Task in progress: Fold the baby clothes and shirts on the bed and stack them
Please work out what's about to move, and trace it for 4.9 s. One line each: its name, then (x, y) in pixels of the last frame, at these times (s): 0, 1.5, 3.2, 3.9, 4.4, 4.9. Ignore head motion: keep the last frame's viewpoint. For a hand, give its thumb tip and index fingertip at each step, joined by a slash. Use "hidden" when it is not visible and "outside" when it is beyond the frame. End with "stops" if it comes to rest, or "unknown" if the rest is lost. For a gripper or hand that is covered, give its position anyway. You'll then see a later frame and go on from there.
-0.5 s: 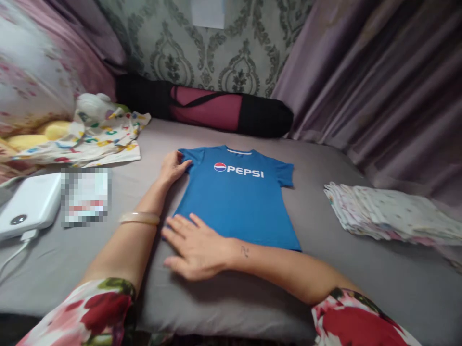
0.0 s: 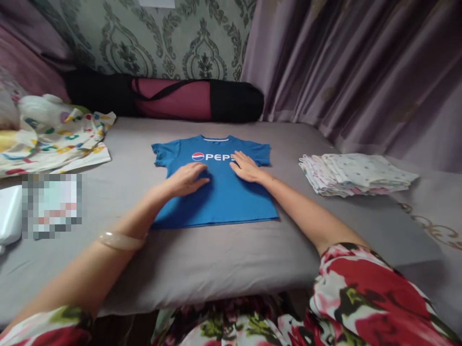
left hand: (206, 179)/(206, 169) (231, 164)/(239, 160) (277, 156)/(267, 153) (264, 149)/(264, 148) (247, 135)/(248, 135) (229, 140)/(224, 142)
right hand: (227, 165)/(227, 158) (250, 200)/(240, 188) (264, 196)/(272, 203) (262, 201)/(265, 203) (266, 204)/(264, 200) (250, 217)/(240, 211)

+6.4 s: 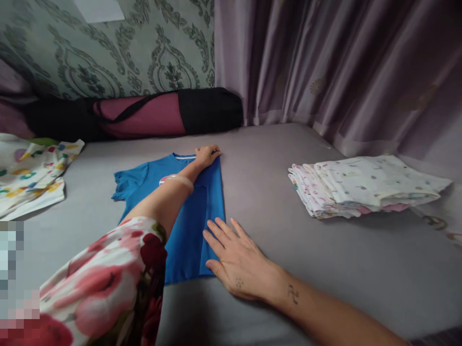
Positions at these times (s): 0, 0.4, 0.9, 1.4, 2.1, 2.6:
left hand: (220, 153)/(219, 154) (217, 150)/(213, 144) (206, 248)/(214, 235) (210, 259)/(222, 237) (196, 235)/(204, 223) (182, 227)/(193, 218)
right hand: (206, 264)/(203, 233) (199, 299)/(185, 270) (213, 200)/(210, 186) (196, 166)/(205, 158) (188, 168)/(192, 158) (204, 174)/(207, 163)

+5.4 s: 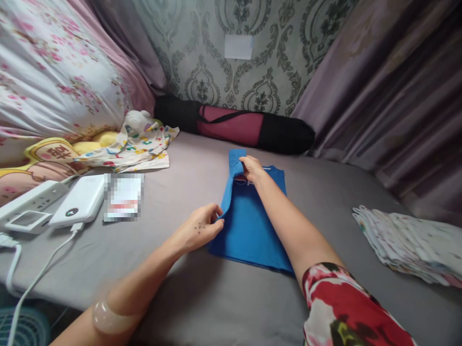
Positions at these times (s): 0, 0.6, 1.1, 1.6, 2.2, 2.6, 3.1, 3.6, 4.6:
blue Pepsi T-shirt: (251, 213) (262, 212) (259, 210) stops
left hand: (224, 221)/(223, 219) (239, 227)/(237, 229) (238, 232)/(237, 235) (241, 242)/(241, 222) (238, 246)/(239, 221) (238, 245)/(239, 221) (233, 252)/(250, 238) (238, 227)/(240, 230) (215, 202)/(217, 200)
right hand: (236, 159)/(236, 157) (251, 179)/(255, 165) (244, 161)/(240, 162) (235, 159)/(235, 160) (245, 160)/(246, 166) (253, 164)/(250, 162) (229, 171)/(235, 164) (238, 168)/(241, 161) (213, 215)/(220, 197)

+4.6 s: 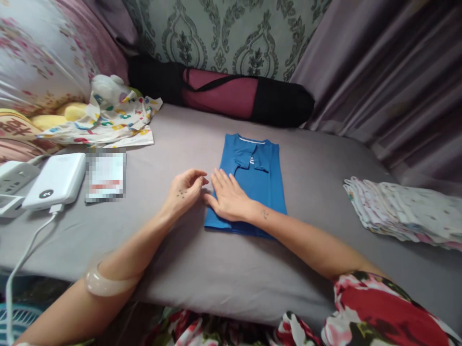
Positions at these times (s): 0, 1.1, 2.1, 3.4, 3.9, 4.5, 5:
blue Pepsi T-shirt: (248, 184) (248, 184) (253, 184) (252, 172) stops
left hand: (205, 178)/(208, 175) (237, 232)/(242, 202) (208, 208)/(229, 205) (218, 183)/(215, 177) (240, 196)/(246, 182) (226, 170)/(229, 162) (219, 163)/(223, 159)
right hand: (204, 191)/(211, 173) (261, 234)/(267, 207) (296, 236)/(274, 211) (287, 192)/(284, 189) (261, 209)/(250, 190) (260, 206)/(245, 191) (244, 205)/(229, 189)

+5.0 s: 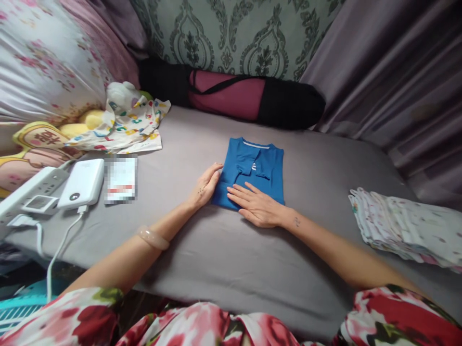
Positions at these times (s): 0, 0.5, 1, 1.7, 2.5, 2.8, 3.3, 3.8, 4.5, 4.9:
blue Pepsi T-shirt: (252, 176) (252, 176) (252, 176) (252, 176) (252, 176) (252, 176) (252, 176) (252, 176) (254, 178) (254, 193)
left hand: (220, 173)/(225, 167) (218, 172)/(224, 167) (227, 181)/(230, 172) (236, 209)/(241, 192) (240, 215)/(248, 198) (235, 213)/(242, 201) (236, 216)/(246, 203) (228, 209)/(235, 207) (216, 196)/(232, 194) (205, 205)/(225, 203)
right hand: (242, 213)/(228, 197) (223, 206)/(214, 189) (248, 200)/(242, 181) (264, 212)/(261, 194) (250, 228)/(243, 209) (267, 220)/(265, 199) (261, 221)/(262, 198) (266, 224)/(262, 203) (290, 216)/(269, 198) (304, 235)/(273, 217)

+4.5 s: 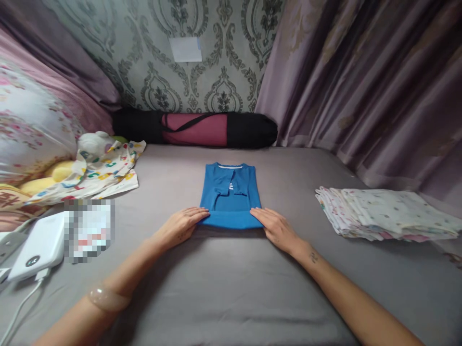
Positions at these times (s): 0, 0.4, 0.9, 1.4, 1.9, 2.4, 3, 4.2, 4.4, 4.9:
blue Pepsi T-shirt: (230, 197) (229, 210) (230, 204) (231, 196) (231, 195) (229, 195) (225, 197) stops
left hand: (196, 222)/(212, 216) (185, 234)/(205, 227) (201, 199)/(204, 200) (207, 183)/(207, 184) (206, 184)/(202, 186) (211, 184)/(208, 180) (225, 194)/(223, 184) (208, 189)/(208, 182) (208, 190)/(209, 183) (201, 184)/(206, 180)
right hand: (269, 225)/(247, 213) (281, 240)/(251, 229) (258, 203)/(255, 205) (256, 186)/(257, 188) (254, 185)/(258, 188) unknown

